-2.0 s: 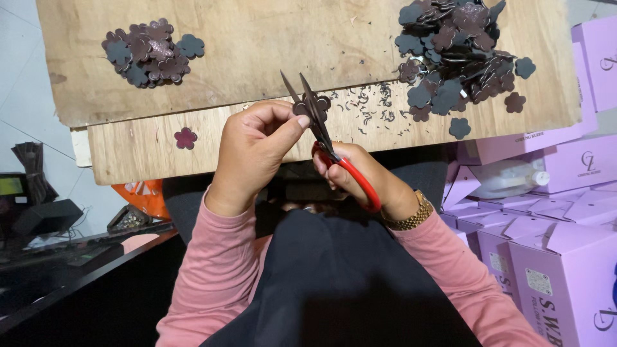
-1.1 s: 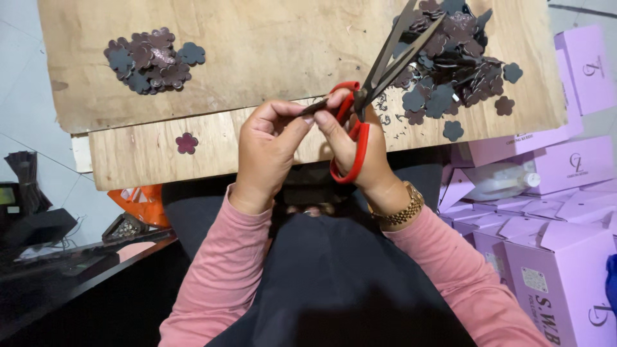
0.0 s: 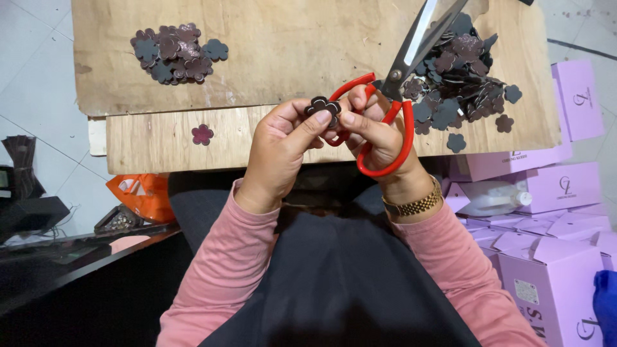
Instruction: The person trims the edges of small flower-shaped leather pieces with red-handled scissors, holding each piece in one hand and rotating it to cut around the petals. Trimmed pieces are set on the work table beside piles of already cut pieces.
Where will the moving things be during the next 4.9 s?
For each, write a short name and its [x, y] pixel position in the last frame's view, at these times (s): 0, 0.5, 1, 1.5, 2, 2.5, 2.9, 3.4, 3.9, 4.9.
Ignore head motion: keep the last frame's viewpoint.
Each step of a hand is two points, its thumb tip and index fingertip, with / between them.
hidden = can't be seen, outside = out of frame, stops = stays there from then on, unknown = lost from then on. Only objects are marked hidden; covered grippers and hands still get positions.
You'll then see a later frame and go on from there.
red-handled scissors: [393, 83] [399, 82] [346, 135] [343, 154] [346, 154] [349, 151] [347, 148] [346, 150] stops
dark brown leather flower piece: [323, 111] [314, 98] [314, 95] [320, 114] [327, 116] [330, 115] [332, 108] [321, 97] [330, 115] [334, 117]
left hand: [323, 114]/[329, 114] [314, 103]/[314, 99] [312, 103]/[314, 92] [322, 121]/[304, 83] [327, 125]/[306, 80] [328, 122]/[304, 76] [332, 124]/[316, 93] [317, 108]/[319, 107] [324, 124]/[323, 125] [327, 126]/[326, 127]
right hand: [348, 116]/[359, 104] [357, 108]/[369, 98] [324, 167]/[322, 134] [331, 180]/[322, 159] [337, 180]/[331, 166] [345, 176]/[344, 175] [345, 171]/[341, 172] [352, 175]/[334, 174] [348, 184]/[336, 173] [350, 182]/[340, 176]

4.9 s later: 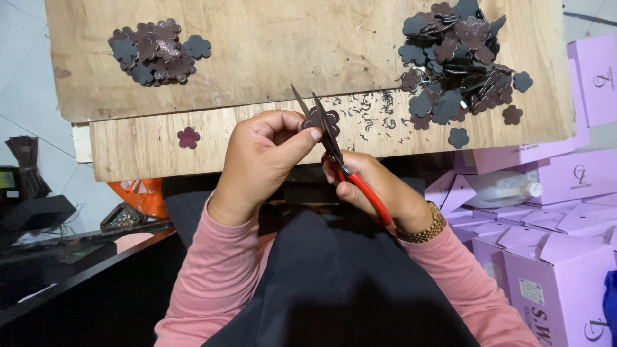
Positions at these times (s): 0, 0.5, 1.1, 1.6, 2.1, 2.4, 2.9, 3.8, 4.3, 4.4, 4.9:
red-handled scissors: [338, 160] [342, 152] [384, 89] [405, 87] [338, 144] [340, 144] [340, 145] [367, 122] [355, 126] [346, 134] [338, 149]
dark brown leather flower piece: [321, 123] [312, 101] [317, 104] [308, 97] [307, 92] [316, 98] [323, 106] [317, 108] [311, 113] [305, 111] [304, 108]
left hand: [314, 133]/[313, 134] [305, 117]/[307, 109] [317, 118]/[319, 108] [306, 107]/[311, 100] [304, 106]/[301, 90] [314, 112]/[303, 91] [317, 119]/[309, 97] [314, 118]/[307, 112] [311, 115]/[310, 105] [310, 114]/[313, 100] [307, 117]/[297, 83]
right hand: [339, 193]/[332, 182] [331, 183]/[328, 168] [331, 114]/[347, 99] [352, 111]/[363, 107] [319, 175]/[319, 148] [320, 176]/[318, 150] [324, 175]/[320, 153] [340, 149]/[335, 138] [323, 154]/[332, 136] [318, 167]/[325, 148] [317, 187]/[316, 161]

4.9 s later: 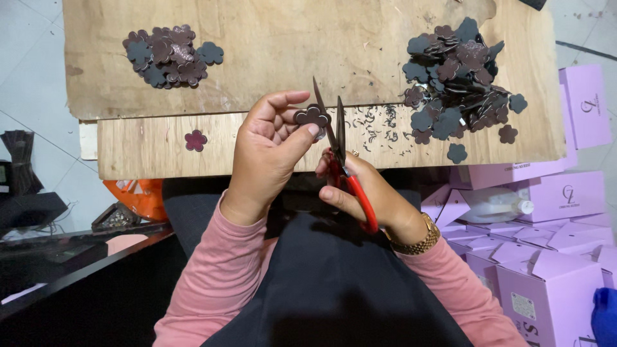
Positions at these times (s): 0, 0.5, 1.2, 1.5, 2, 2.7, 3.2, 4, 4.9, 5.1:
red-handled scissors: [341, 159] [339, 167] [344, 162] [339, 159] [341, 164] [338, 162] [335, 158] [333, 158] [327, 172] [326, 174]
dark brown leather flower piece: [312, 119] [316, 126] [328, 120] [328, 114] [331, 120] [328, 119] [325, 117] [326, 118] [311, 130] [311, 132]
left hand: [314, 127]/[306, 94] [316, 136]/[294, 100] [325, 134]/[322, 120] [318, 128]/[318, 119] [325, 131]/[323, 126] [323, 131]/[320, 124] [317, 129]/[314, 119] [319, 132]/[317, 138] [299, 138]/[295, 143] [298, 141]/[293, 147]
right hand: [319, 195]/[319, 169] [320, 199]/[320, 178] [325, 181]/[327, 178] [325, 186]/[321, 169] [333, 188]/[320, 174] [331, 179]/[323, 179] [331, 180]/[327, 185] [334, 179]/[318, 182] [326, 198]/[316, 194] [327, 198]/[316, 198]

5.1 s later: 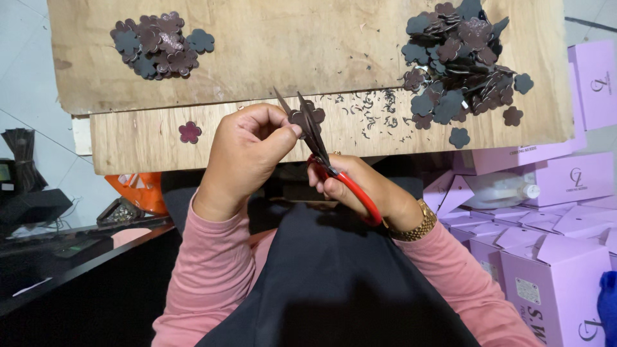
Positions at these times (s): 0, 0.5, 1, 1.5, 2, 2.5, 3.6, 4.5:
red-handled scissors: [325, 162] [325, 159] [327, 153] [325, 150] [379, 103] [365, 94] [393, 109] [344, 148]
dark brown leather flower piece: [308, 119] [307, 116] [317, 115] [317, 112] [321, 99] [311, 103] [323, 113] [308, 106]
left hand: [295, 129]/[290, 135] [296, 127]/[291, 133] [307, 128]/[305, 130] [304, 116]/[299, 113] [311, 110]/[303, 101] [314, 113]/[313, 103] [321, 116]/[327, 115] [305, 113]/[311, 109]
right hand: [326, 186]/[316, 187] [331, 180]/[321, 190] [331, 179]/[314, 176] [325, 180]/[317, 175] [326, 126]/[339, 112] [323, 112]/[337, 96] [336, 126]/[354, 112] [324, 181]/[323, 147]

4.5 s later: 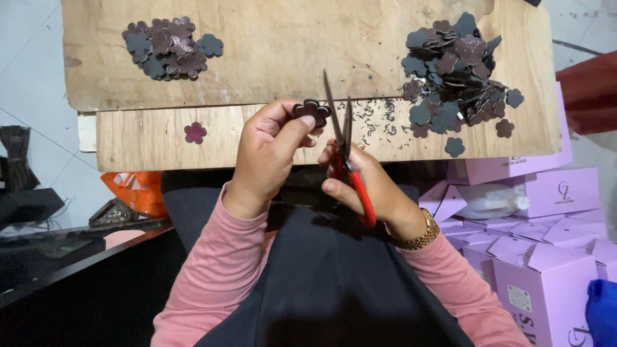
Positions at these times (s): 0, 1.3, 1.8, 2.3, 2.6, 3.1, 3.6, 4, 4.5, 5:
red-handled scissors: [344, 154] [339, 161] [338, 158] [339, 153] [340, 151] [336, 166] [336, 168] [338, 167] [336, 161] [335, 161]
dark brown leather flower piece: [311, 113] [322, 121] [320, 118] [328, 111] [329, 108] [313, 115] [318, 127] [317, 125] [321, 125] [313, 116]
left hand: [309, 119]/[314, 116] [318, 131]/[302, 103] [315, 128]/[298, 103] [323, 124]/[324, 122] [323, 122]/[326, 121] [307, 129]/[310, 130] [310, 140]/[309, 144] [310, 137]/[310, 141] [316, 137]/[316, 140] [307, 126]/[302, 119]
right hand: [324, 186]/[324, 153] [331, 181]/[329, 180] [328, 179]/[330, 181] [332, 173]/[328, 179] [338, 173]/[328, 180] [334, 202]/[329, 190] [337, 201]/[332, 191] [346, 193]/[337, 194] [342, 194]/[330, 186] [337, 195]/[324, 184]

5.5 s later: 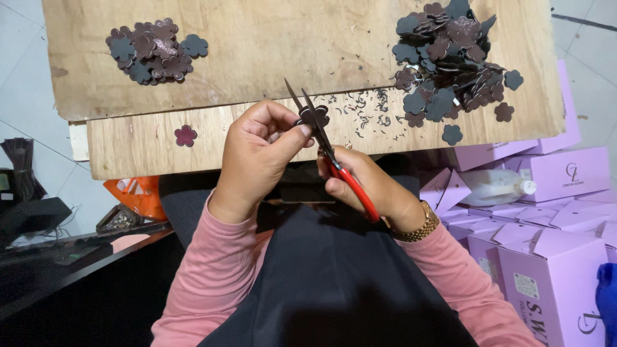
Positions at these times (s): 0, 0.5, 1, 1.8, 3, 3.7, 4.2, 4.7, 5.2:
red-handled scissors: [330, 156] [334, 157] [333, 157] [392, 83] [389, 68] [364, 122] [368, 139] [366, 135] [359, 91]
dark brown leather flower piece: [312, 118] [317, 127] [318, 124] [315, 99] [310, 87] [305, 126] [307, 138] [304, 132] [301, 96]
left hand: [306, 129]/[299, 125] [311, 136]/[306, 133] [311, 133]/[309, 131] [308, 114]/[306, 113] [306, 91]/[312, 91] [311, 129]/[311, 126] [309, 135]/[306, 131] [308, 131]/[306, 126] [304, 90]/[306, 87]
right hand: [325, 189]/[325, 173] [333, 190]/[317, 163] [333, 189]/[318, 163] [330, 112]/[341, 98] [335, 96]/[350, 83] [337, 127]/[335, 130] [337, 148]/[336, 147] [331, 140]/[333, 137] [317, 88]/[322, 86]

